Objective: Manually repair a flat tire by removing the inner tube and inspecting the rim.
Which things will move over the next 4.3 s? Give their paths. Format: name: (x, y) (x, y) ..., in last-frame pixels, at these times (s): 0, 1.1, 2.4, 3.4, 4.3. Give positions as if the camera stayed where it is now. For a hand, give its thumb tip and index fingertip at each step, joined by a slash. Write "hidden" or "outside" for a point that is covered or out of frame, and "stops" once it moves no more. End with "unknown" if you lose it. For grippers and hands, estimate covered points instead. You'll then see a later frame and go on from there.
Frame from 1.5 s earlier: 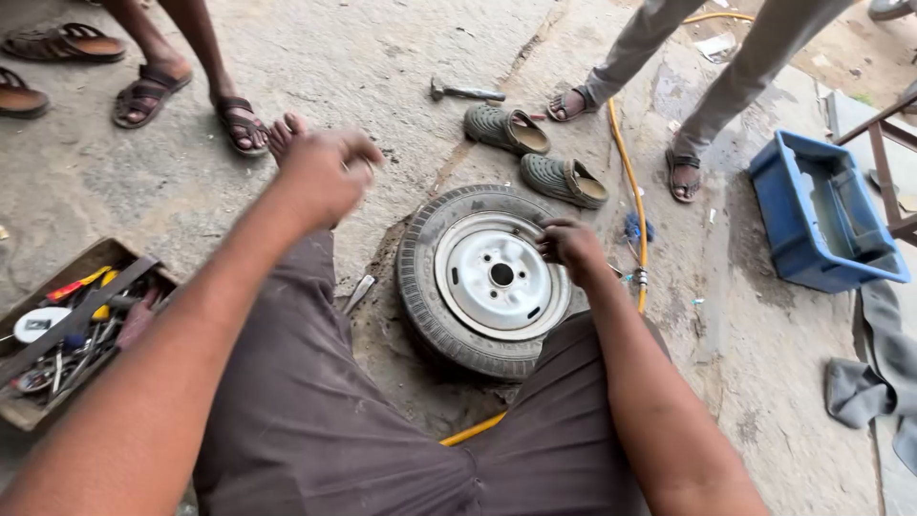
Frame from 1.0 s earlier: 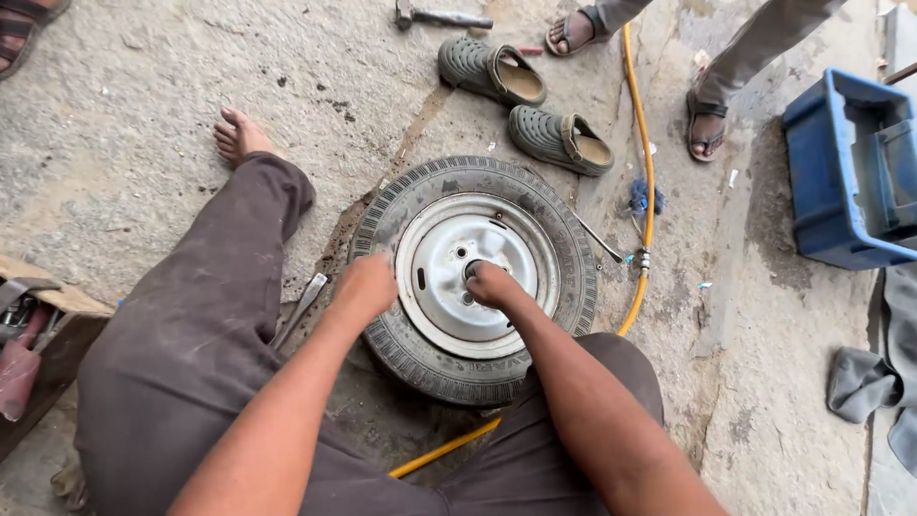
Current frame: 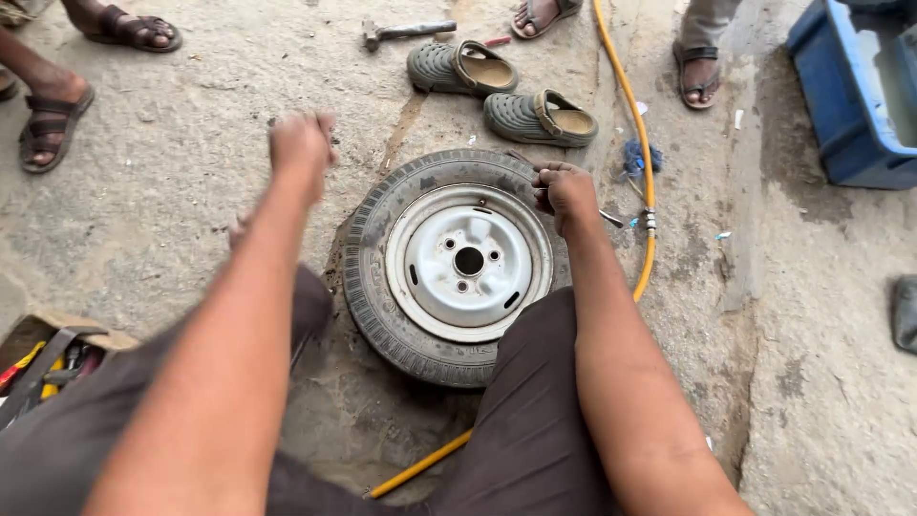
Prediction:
left hand: (309, 119)/(326, 121) (393, 222)/(390, 228) (398, 238)/(385, 244) (392, 242)/(387, 244) (407, 204)/(400, 209)
right hand: (544, 169)/(537, 164) (550, 258)/(554, 266) (539, 270)/(550, 277) (540, 264)/(551, 272) (529, 225)/(533, 233)

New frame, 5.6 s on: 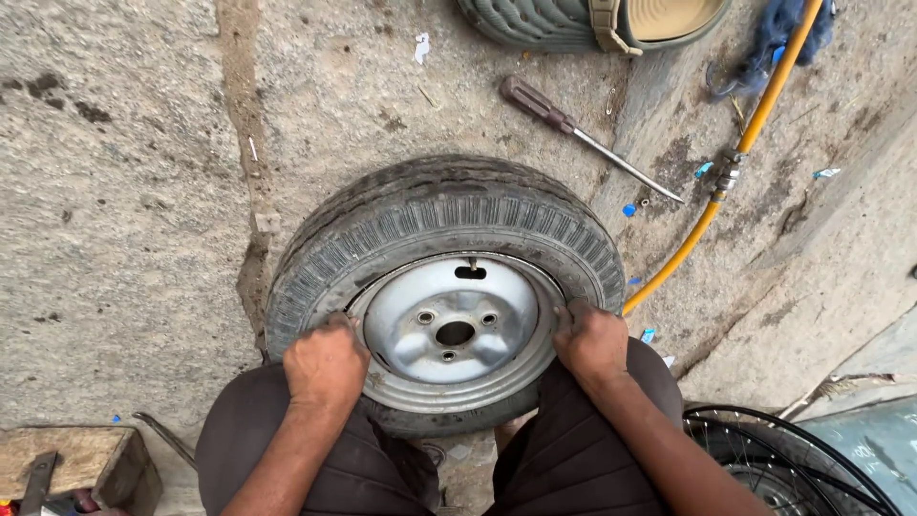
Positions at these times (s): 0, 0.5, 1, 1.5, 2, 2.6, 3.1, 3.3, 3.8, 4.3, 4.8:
small tire on silver steel rim: (449, 301) (448, 305) (449, 309) (446, 299) (451, 295) (453, 306) (457, 358) (457, 358) (454, 343) (461, 335) (462, 326)
left hand: (354, 325)/(342, 335) (347, 331)/(335, 341) (348, 331)/(331, 343) (354, 326)/(338, 340) (353, 319)/(339, 333) (355, 321)/(334, 334) (357, 385)/(376, 357) (431, 459)/(435, 397) (353, 344)/(346, 321) (358, 360)/(354, 351) (364, 353)/(356, 345)
right hand: (559, 306)/(569, 322) (556, 306)/(567, 319) (557, 311)/(578, 326) (548, 313)/(568, 328) (556, 310)/(573, 327) (564, 314)/(581, 325) (547, 391)/(541, 379) (465, 496)/(450, 470) (509, 319)/(509, 305) (496, 273)/(497, 257) (514, 263)/(518, 236)

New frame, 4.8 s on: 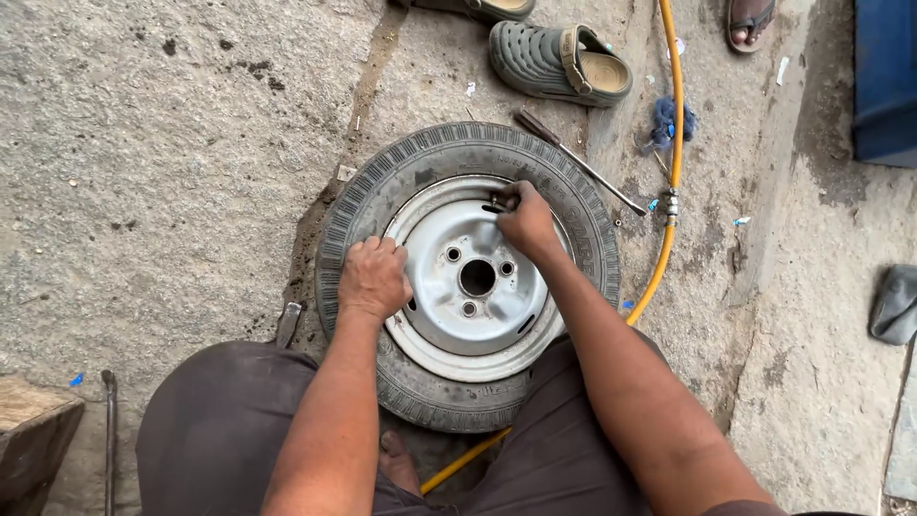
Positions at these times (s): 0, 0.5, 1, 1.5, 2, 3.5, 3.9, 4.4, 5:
left hand: (400, 272)/(398, 262) (396, 268)/(395, 258) (397, 267)/(396, 257) (394, 264)/(390, 255) (395, 274)/(391, 254) (383, 282)/(384, 255) stops
right hand: (505, 214)/(507, 194) (493, 213)/(497, 203) (491, 197)/(509, 188) (515, 200)/(517, 194) (471, 235)/(461, 243) (434, 272)/(439, 272) (416, 271)/(416, 261) (409, 269)/(407, 259) (403, 265)/(404, 257)

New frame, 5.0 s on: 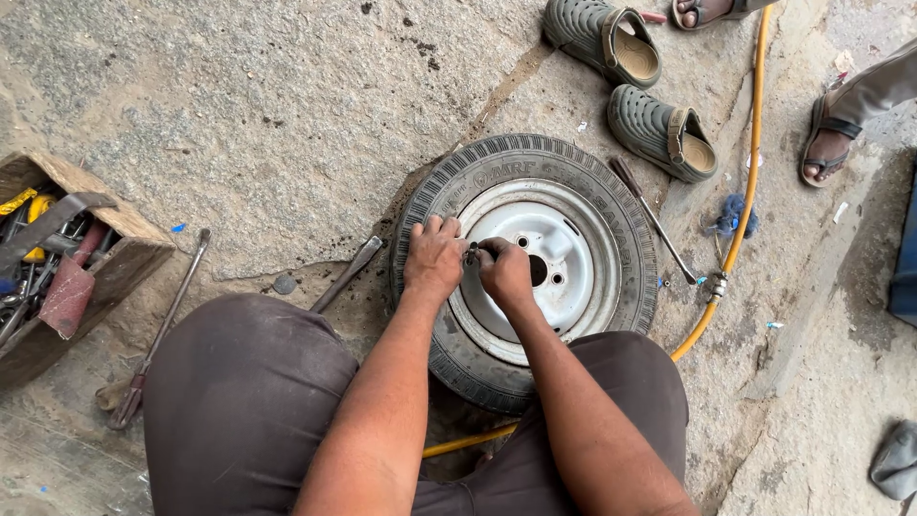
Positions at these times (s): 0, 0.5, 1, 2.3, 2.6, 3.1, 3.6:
right hand: (479, 251)/(481, 246) (473, 248)/(486, 261) (475, 240)/(482, 275) (479, 247)/(487, 251) (481, 241)/(487, 254) (474, 248)/(489, 252) (470, 244)/(475, 277)

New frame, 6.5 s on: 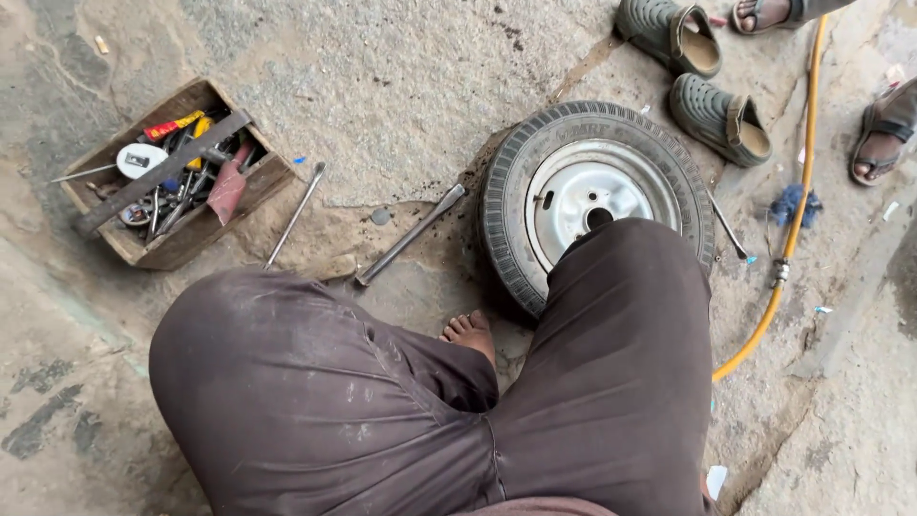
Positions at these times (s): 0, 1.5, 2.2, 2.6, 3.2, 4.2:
small tire on silver steel rim: (595, 208) (595, 208) (595, 208) (615, 219) (621, 210) (625, 206)
yellow air hose with inflator nozzle: (789, 248) (874, 374) (766, 203) (754, 171) (763, 172) (779, 152)
left hand: (471, 321)/(461, 323) (473, 323)/(471, 314) (544, 155)/(561, 134) (558, 184)/(568, 150) (589, 180)/(525, 124) (582, 178)/(525, 126)

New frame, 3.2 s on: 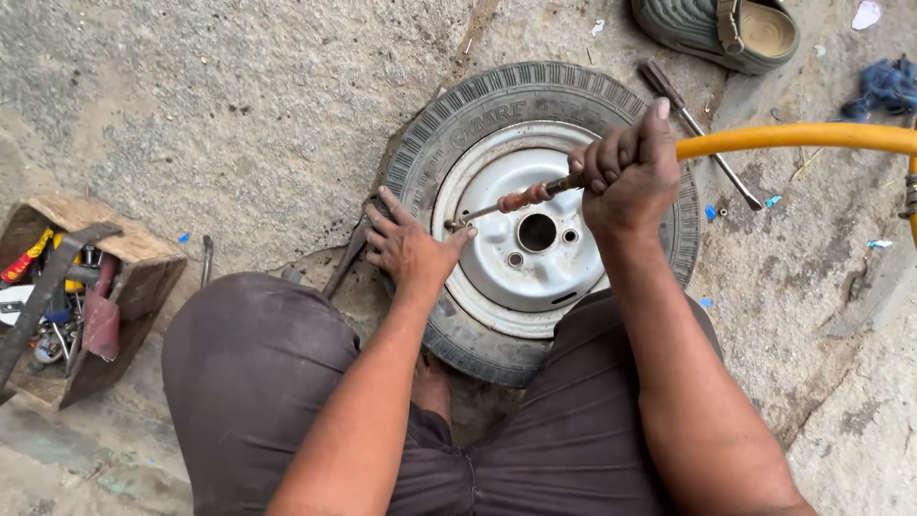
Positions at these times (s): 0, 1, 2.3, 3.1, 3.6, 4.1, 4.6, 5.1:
yellow air hose with inflator nozzle: (716, 142) (685, 139) (699, 150) (698, 158) (812, 155) (653, 193) stops
left hand: (472, 233)/(375, 187) (466, 229)/(377, 186) (463, 228)/(380, 182) (460, 229)/(377, 183) (415, 200)/(377, 188) (389, 194)/(375, 194) stops
right hand: (673, 102)/(640, 160) (653, 92)/(623, 152) (666, 100)/(638, 156) (672, 107)/(638, 162) (805, 104)/(762, 128) (453, 239)/(454, 218) (466, 232)/(460, 223) (517, 190)/(529, 184)

